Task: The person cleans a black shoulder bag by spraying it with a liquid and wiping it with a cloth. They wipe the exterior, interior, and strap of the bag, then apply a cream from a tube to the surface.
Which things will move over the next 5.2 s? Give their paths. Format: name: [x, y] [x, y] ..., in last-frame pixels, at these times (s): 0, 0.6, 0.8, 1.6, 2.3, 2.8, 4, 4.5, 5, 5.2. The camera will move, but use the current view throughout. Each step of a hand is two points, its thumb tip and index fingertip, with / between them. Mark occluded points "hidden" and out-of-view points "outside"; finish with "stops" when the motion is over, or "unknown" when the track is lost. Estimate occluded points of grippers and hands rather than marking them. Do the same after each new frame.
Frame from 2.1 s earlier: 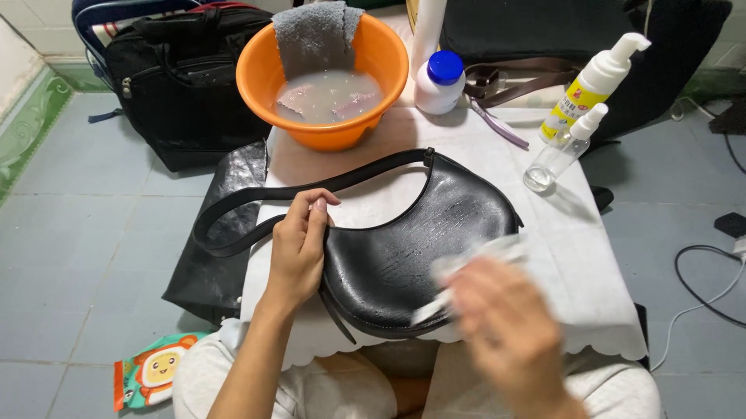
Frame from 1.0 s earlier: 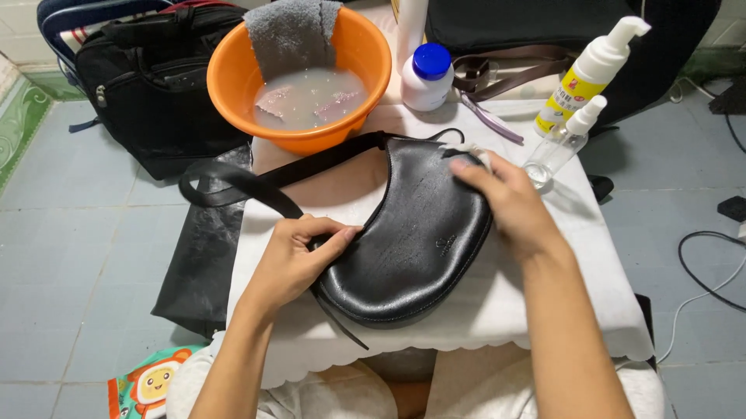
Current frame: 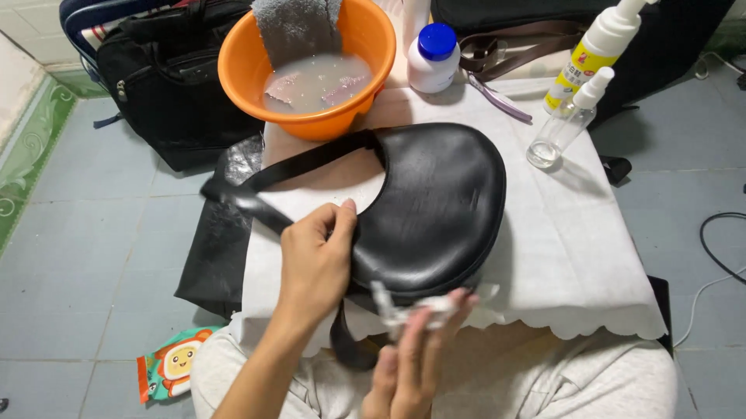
black leather shoulder bag: [431, 209] [430, 221] [428, 198] [445, 234] [427, 215] [415, 212] [412, 225] [427, 239] [439, 235] [438, 244]
crumpled white wipe: [425, 308] [510, 185] [490, 235] [562, 60] [524, 170] [496, 248] [397, 130] [446, 165] hidden hidden
left hand: [351, 206]/[352, 246] [376, 246]/[402, 269] [372, 250]/[395, 273] [373, 243]/[370, 290] [367, 235]/[362, 269] [372, 240]/[364, 267] [361, 239]/[356, 273] [357, 241]/[349, 279] [345, 243]/[352, 270] [345, 248]/[350, 274]
right hand: [385, 353]/[406, 309] [535, 261]/[514, 162] [428, 306]/[483, 233] [574, 6]/[576, 78] [441, 352]/[445, 354] [524, 286]/[492, 224] [392, 180]/[399, 122] [436, 219]/[440, 163] [357, 236]/[384, 238] [365, 206]/[389, 205]

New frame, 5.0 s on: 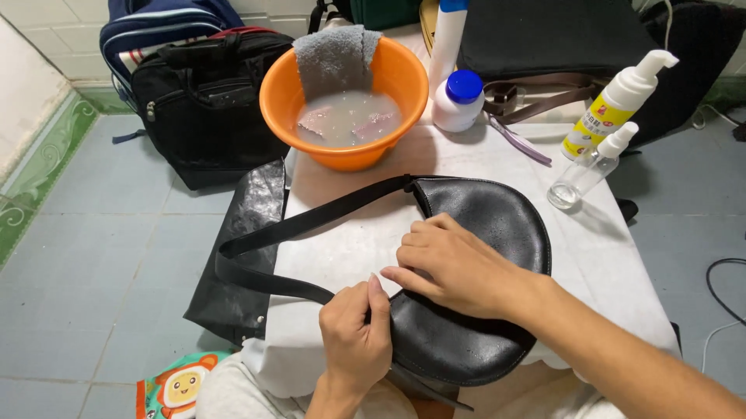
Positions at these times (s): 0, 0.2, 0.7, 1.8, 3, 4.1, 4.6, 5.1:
black leather shoulder bag: [472, 279] [471, 288] [479, 281] [475, 311] [470, 324] [467, 294] [471, 274] [451, 238]
crumpled white wipe: hidden hidden hidden [485, 237] [484, 265] [635, 348] [592, 353] [555, 279]
left hand: [378, 284]/[383, 311] [379, 288]/[382, 315] [364, 289]/[382, 305] [360, 290]/[381, 318] [408, 284]/[401, 320] [411, 327]/[408, 356] [359, 181]/[391, 185] [415, 211]/[462, 243]
right hand: [390, 276]/[415, 278] [397, 247]/[419, 246] [383, 269]/[414, 283] [509, 174]/[455, 216] [453, 308]/[458, 244] [582, 371]/[643, 333] [575, 405]/[593, 339] [549, 350]/[586, 230]

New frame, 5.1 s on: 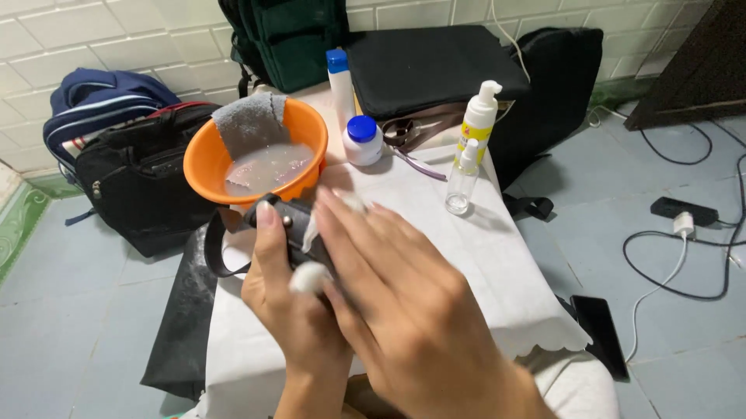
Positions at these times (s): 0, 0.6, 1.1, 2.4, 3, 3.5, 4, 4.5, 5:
black leather shoulder bag: [301, 239] [317, 265] hidden [352, 326] [350, 326] [348, 319] [355, 313] [359, 310] [369, 319]
crumpled white wipe: [317, 247] [248, 302] [337, 322] hidden hidden [394, 295] [436, 287] [420, 306] [391, 248]
left hand: [261, 223]/[307, 240] [179, 324]/[212, 310] unknown
right hand: [328, 295]/[327, 212] [239, 346]/[236, 303] [336, 308]/[331, 304] [345, 292]/[362, 233] [369, 304]/[365, 255] [382, 315]/[395, 281] [442, 298]/[450, 265] [400, 355]/[411, 309] [384, 264]/[385, 246]

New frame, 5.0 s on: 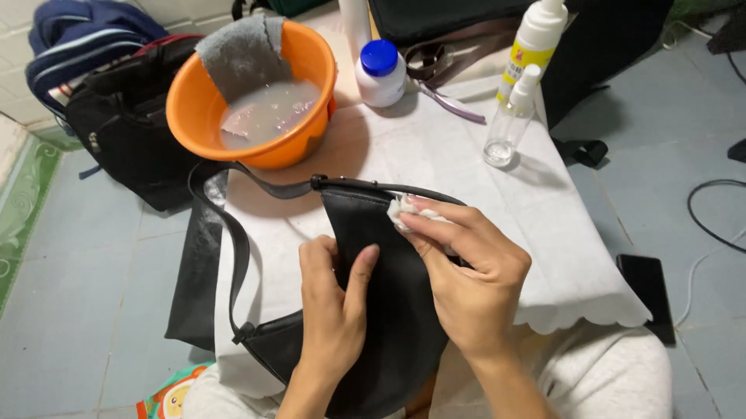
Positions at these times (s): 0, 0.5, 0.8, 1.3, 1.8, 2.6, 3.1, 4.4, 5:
black leather shoulder bag: [387, 297] [373, 281] [378, 246] [397, 204] [394, 209] [393, 196] [405, 211] [405, 205] [405, 200]
crumpled white wipe: [414, 218] [396, 363] [442, 206] [435, 276] [414, 133] [367, 214] [339, 155] [379, 187] [365, 186]
left hand: [372, 256]/[353, 259] [339, 217]/[340, 239] [349, 188]/[343, 209] [376, 177]/[349, 178] [376, 180]/[350, 181] [353, 178]/[349, 185] [349, 185]/[349, 186] [357, 182]/[355, 187] [363, 189]/[356, 180]
right hand: [405, 237]/[406, 216] [413, 348]/[427, 326] [393, 257]/[427, 197] [381, 313]/[425, 265] [384, 172]/[401, 115] [384, 226]/[367, 199] [354, 176]/[337, 146] [379, 217]/[384, 174] [372, 202]/[365, 157]

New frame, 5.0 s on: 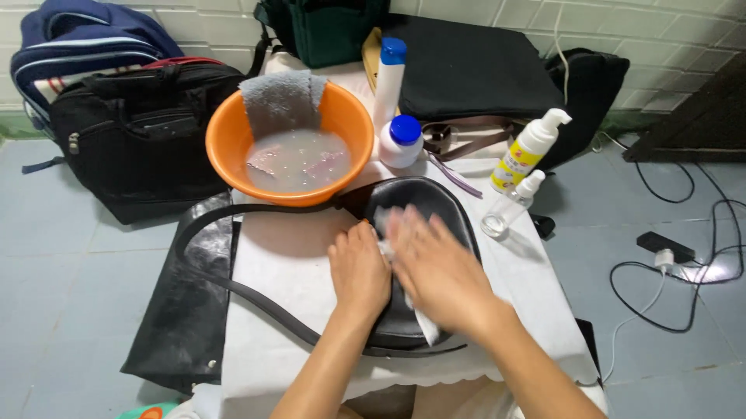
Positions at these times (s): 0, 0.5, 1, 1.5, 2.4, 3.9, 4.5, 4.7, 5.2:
crumpled white wipe: [396, 250] [396, 224] [411, 242] [405, 235] [434, 292] [413, 286] [410, 286] [444, 272] [441, 280]
right hand: [401, 265]/[399, 225] [404, 244]/[397, 203] [422, 264]/[410, 220] [421, 253]/[408, 217] [449, 308]/[425, 285] [398, 281]/[399, 236] [415, 281]/[403, 241] [454, 269]/[435, 239] [450, 285]/[439, 263]

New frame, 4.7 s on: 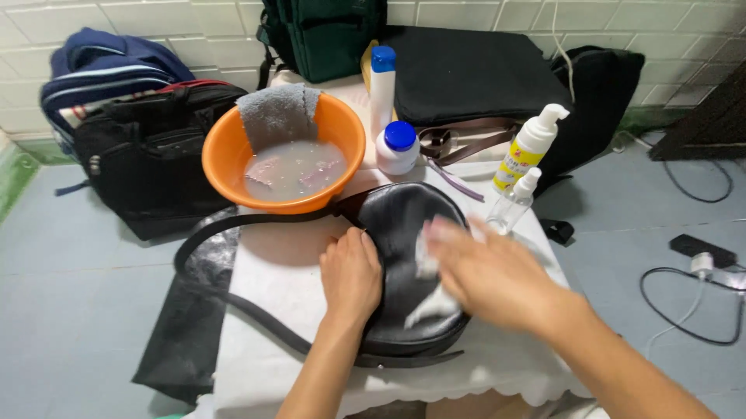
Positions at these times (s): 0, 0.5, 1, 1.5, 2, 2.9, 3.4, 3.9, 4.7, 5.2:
crumpled white wipe: [434, 274] [432, 282] [419, 302] [392, 305] [392, 287] [400, 265] [380, 237] [412, 302] [518, 273] [498, 268]
right hand: [443, 271]/[424, 241] [440, 287]/[430, 264] [424, 297]/[412, 279] [413, 297]/[386, 265] [406, 291]/[382, 255] [404, 293]/[399, 260] [406, 265]/[388, 229] [421, 314]/[412, 318] [527, 273]/[522, 251] [478, 295]/[493, 246]

